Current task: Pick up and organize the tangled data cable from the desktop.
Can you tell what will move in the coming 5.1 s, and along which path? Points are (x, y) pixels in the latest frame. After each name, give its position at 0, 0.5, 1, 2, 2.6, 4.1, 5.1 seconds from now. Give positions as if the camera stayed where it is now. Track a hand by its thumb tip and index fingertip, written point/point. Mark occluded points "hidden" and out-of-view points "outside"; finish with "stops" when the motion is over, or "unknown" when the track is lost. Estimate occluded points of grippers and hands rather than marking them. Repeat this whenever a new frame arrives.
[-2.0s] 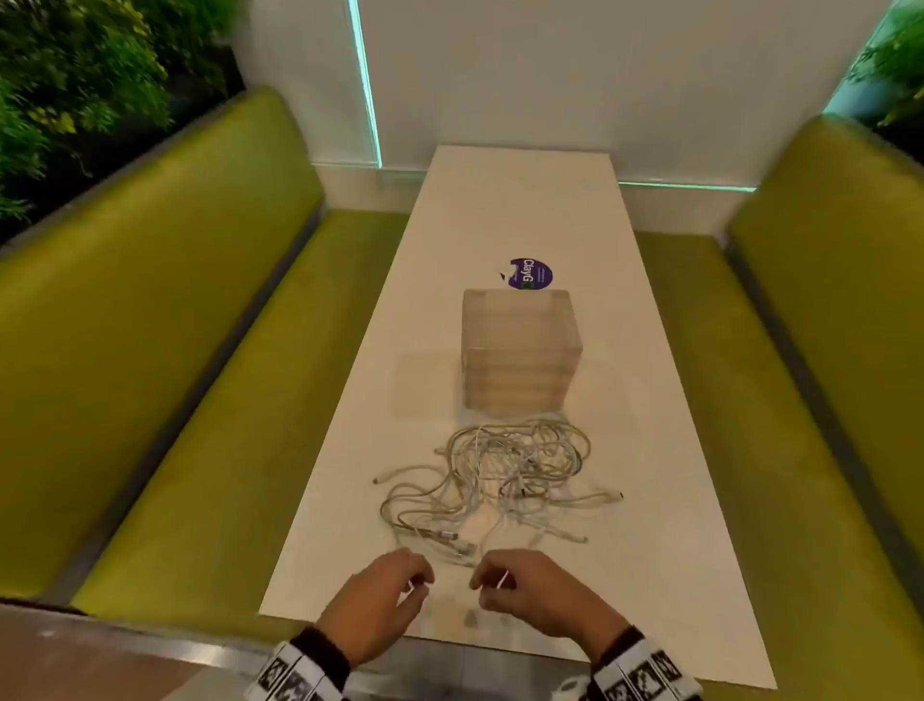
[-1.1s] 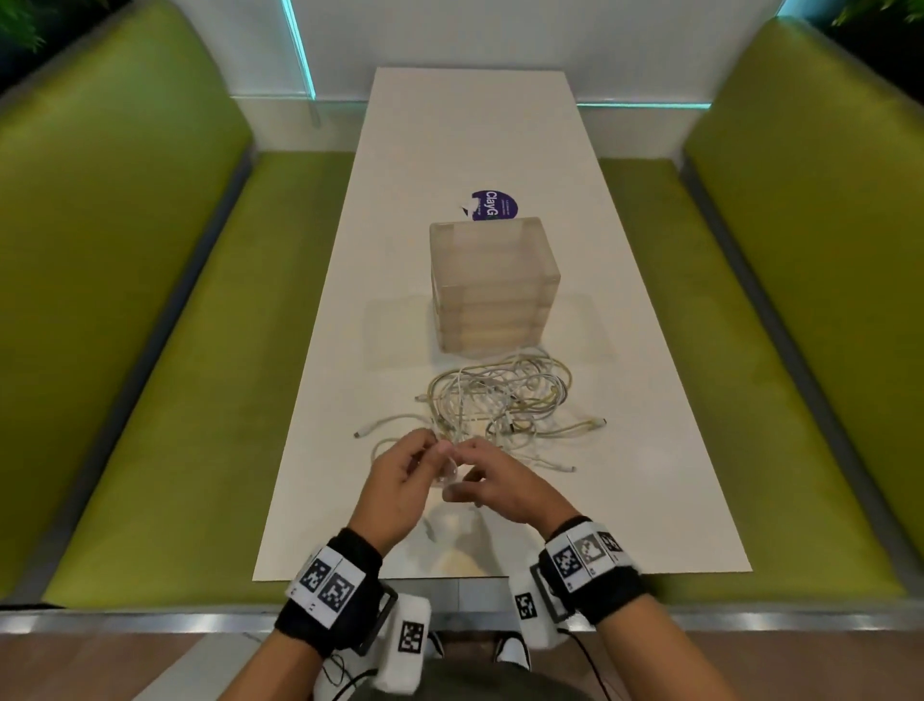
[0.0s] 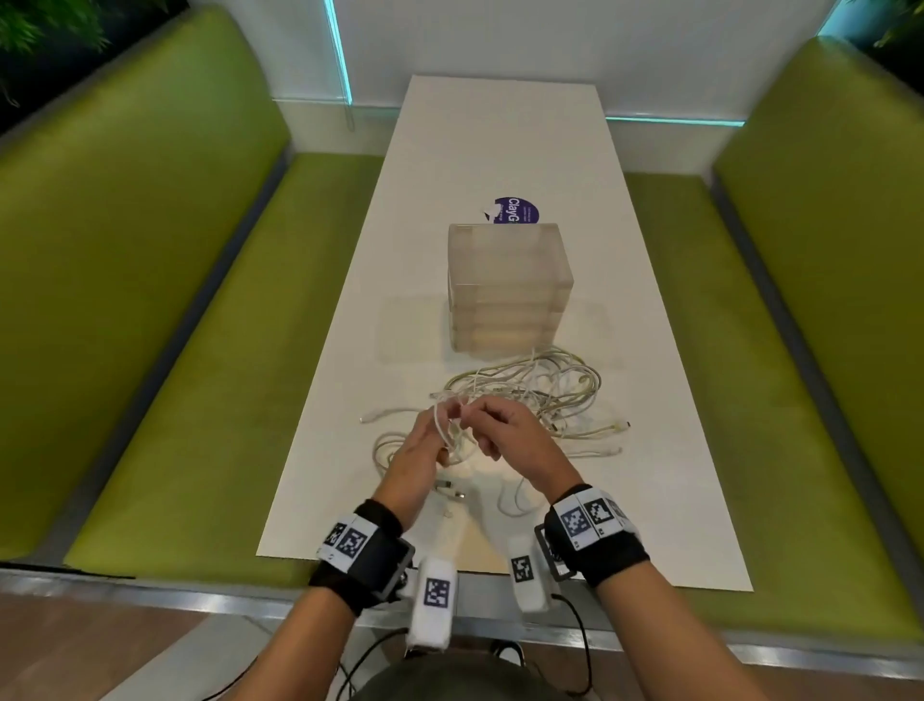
tangled white data cables: (505, 402) (496, 408) (504, 408) (493, 404) (477, 410) (471, 399) (467, 399)
left hand: (444, 410)/(468, 400) (372, 366)/(386, 380) (468, 421)/(473, 401) (479, 422)/(470, 410) (423, 385)/(417, 408) (474, 353)/(485, 364) (387, 317)/(400, 334)
right hand: (464, 410)/(465, 429) (500, 434)/(499, 453) (463, 402)/(472, 429) (489, 418)/(470, 420) (500, 385)/(498, 391) (478, 371)/(481, 379) (529, 397)/(505, 372)

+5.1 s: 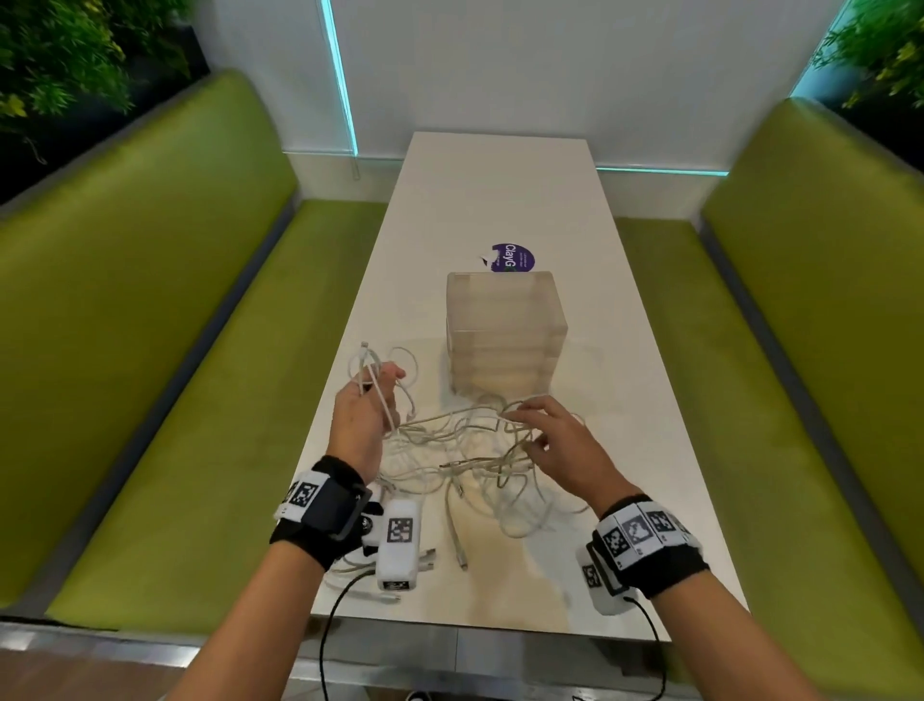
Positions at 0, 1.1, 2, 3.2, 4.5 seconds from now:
tangled white data cables: (465, 445) (480, 480) (459, 480) (468, 476) (440, 470)
left hand: (386, 364)/(399, 381) (393, 532)/(412, 543) (312, 529)/(341, 533) (414, 506)/(442, 490) (283, 446)/(309, 462)
right hand: (526, 443)/(502, 418) (452, 625)/(445, 610) (396, 596)/(389, 582) (429, 494)/(430, 465) (455, 428)/(456, 446)

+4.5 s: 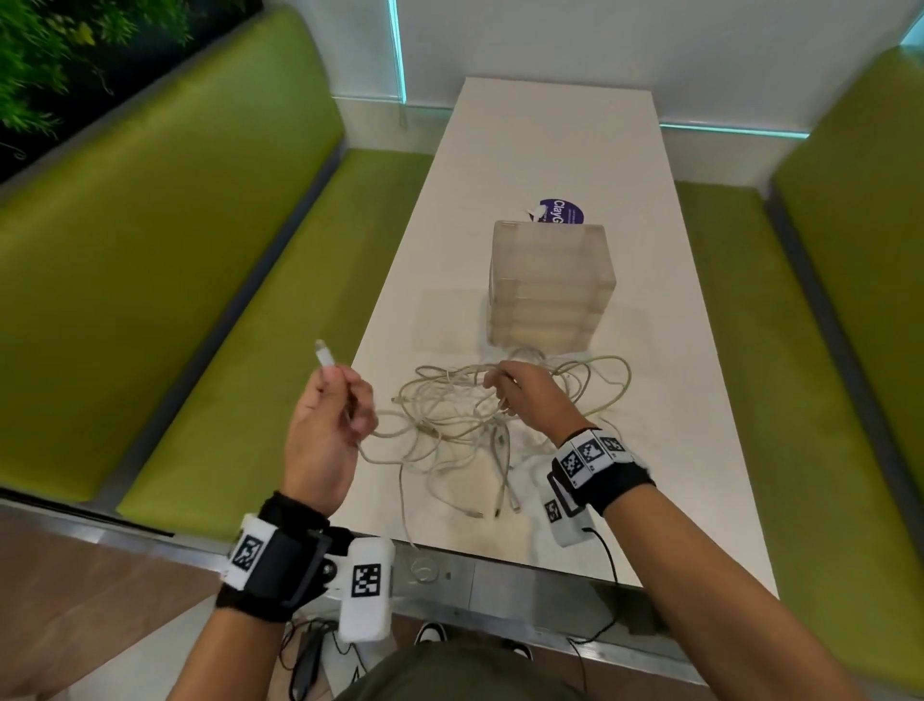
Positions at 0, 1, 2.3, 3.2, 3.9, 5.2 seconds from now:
tangled white data cables: (476, 409) (524, 396) (533, 399) (519, 402) (512, 403) (523, 410)
left hand: (332, 367)/(357, 383) (426, 350)/(447, 367) (449, 342)/(453, 359) (440, 345)/(445, 362) (376, 251)/(396, 275) (344, 251)/(361, 266)
right hand: (492, 374)/(491, 392) (468, 398)/(482, 405) (458, 470)/(444, 456) (592, 362)/(601, 357) (519, 364)/(518, 381) (532, 365)/(530, 373)

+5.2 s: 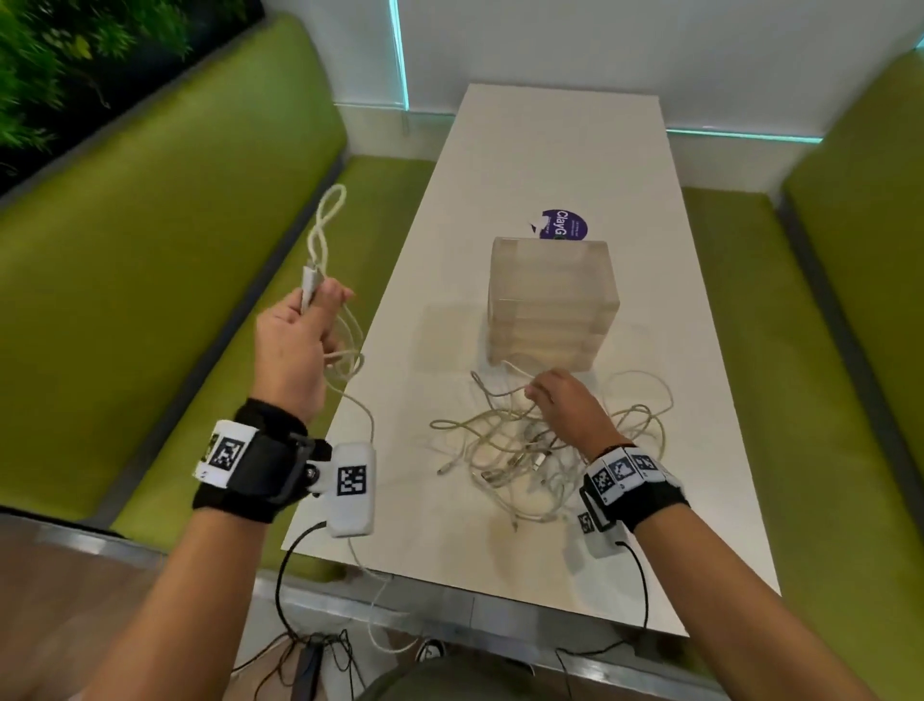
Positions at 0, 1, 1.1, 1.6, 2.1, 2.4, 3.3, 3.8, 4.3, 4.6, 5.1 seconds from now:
tangled white data cables: (520, 441) (548, 439) (547, 437) (540, 453) (542, 456) (549, 453) (546, 452) (546, 439) (562, 444) (563, 444) (524, 439)
left hand: (329, 281)/(347, 297) (445, 376)/(455, 385) (437, 374)/(445, 384) (436, 388)/(435, 400) (439, 393)/(441, 403) (459, 406)/(460, 419) (430, 399)/(442, 411) (423, 408)/(438, 419) (460, 407)/(481, 417) (464, 409)/(480, 419) (338, 343)/(354, 354)
right hand: (532, 389)/(530, 396) (479, 449)/(463, 449) (480, 480)/(461, 473) (482, 625)/(467, 542) (494, 643)/(479, 520) (457, 492)/(460, 495) (480, 541)/(476, 519) (506, 460)/(509, 465) (478, 446)/(476, 447) (466, 452)/(467, 457) (544, 410)/(531, 414)

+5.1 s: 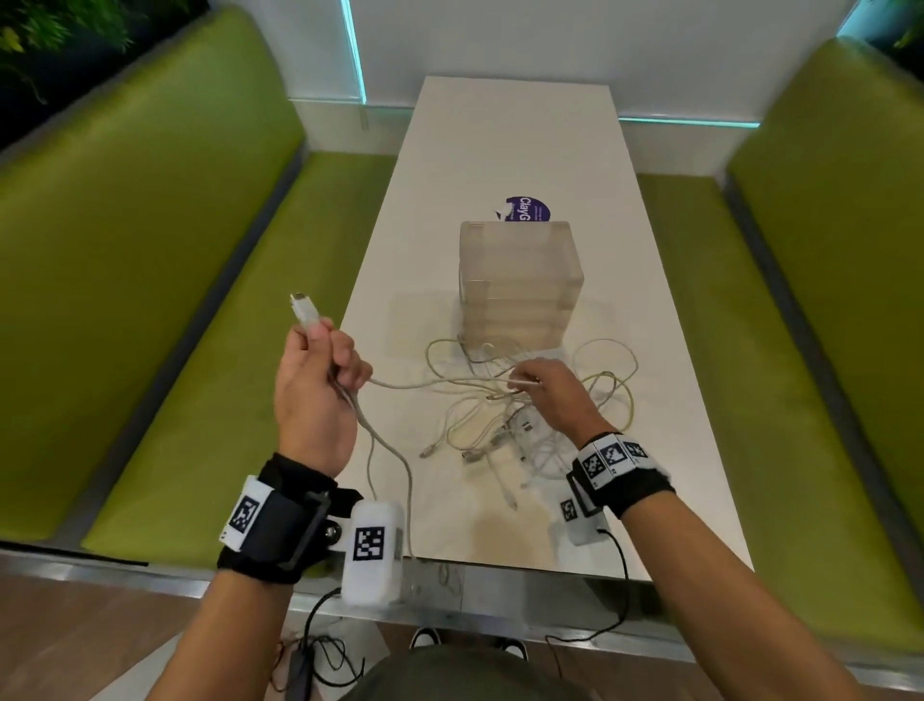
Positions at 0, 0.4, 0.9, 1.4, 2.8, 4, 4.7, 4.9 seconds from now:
tangled white data cables: (502, 409) (506, 404) (526, 407) (496, 403) (497, 412) (523, 427) (520, 431) (516, 431)
left hand: (315, 323)/(333, 332) (361, 329)/(378, 338) (486, 366)/(481, 363) (364, 325)/(372, 312) (366, 327)/(374, 350) (429, 403)/(433, 429) (467, 464)/(460, 491) (473, 474)/(462, 498)
right hand: (520, 384)/(508, 389) (525, 363)/(508, 373) (501, 383)/(486, 380) (537, 379)/(532, 379) (519, 385)/(521, 396) (483, 540)/(482, 541) (509, 431)/(494, 411) (500, 447)/(485, 410)

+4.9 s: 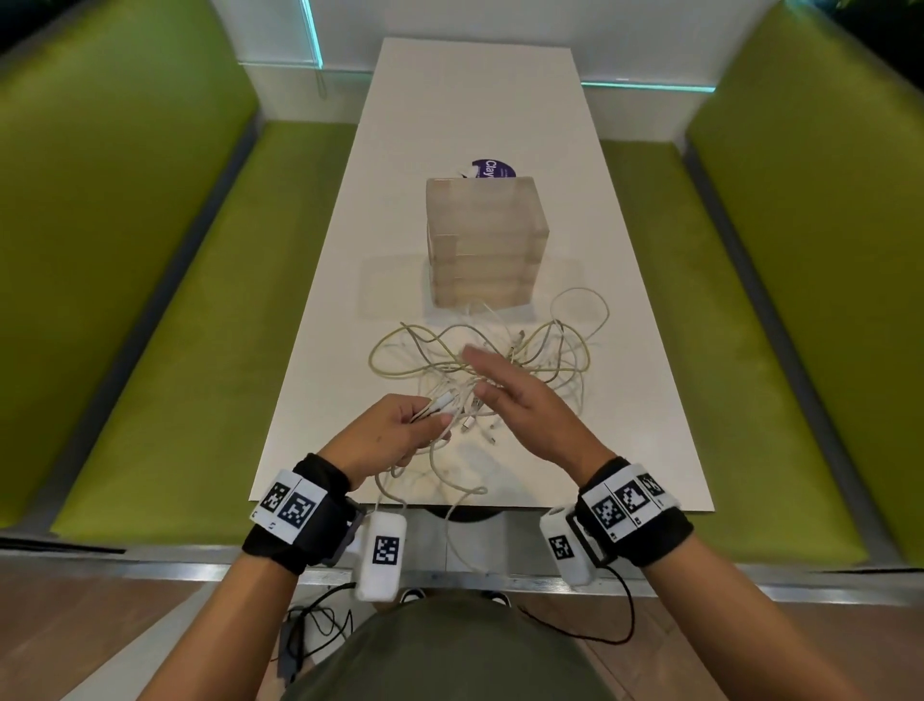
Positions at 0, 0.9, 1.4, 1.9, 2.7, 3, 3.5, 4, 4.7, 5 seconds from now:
tangled white data cables: (488, 371) (496, 367) (488, 367) (494, 357) (507, 358) (502, 358) (487, 370) (484, 366) (479, 365) (474, 367)
left hand: (448, 414)/(439, 437) (415, 358)/(425, 384) (380, 349)/(397, 377) (405, 340)/(436, 344) (413, 326)/(437, 341) (394, 293)/(424, 317) (421, 317)/(433, 342) (382, 290)/(396, 296) (457, 333)/(441, 352) (412, 320)/(414, 341)
right hand: (473, 387)/(457, 353) (440, 457)/(413, 434) (504, 408)/(481, 399) (465, 338)/(463, 339) (432, 386)/(437, 390) (455, 353)/(462, 369) (470, 308)/(458, 321) (461, 334)/(460, 348) (453, 342)/(452, 350) (497, 337)/(475, 343)

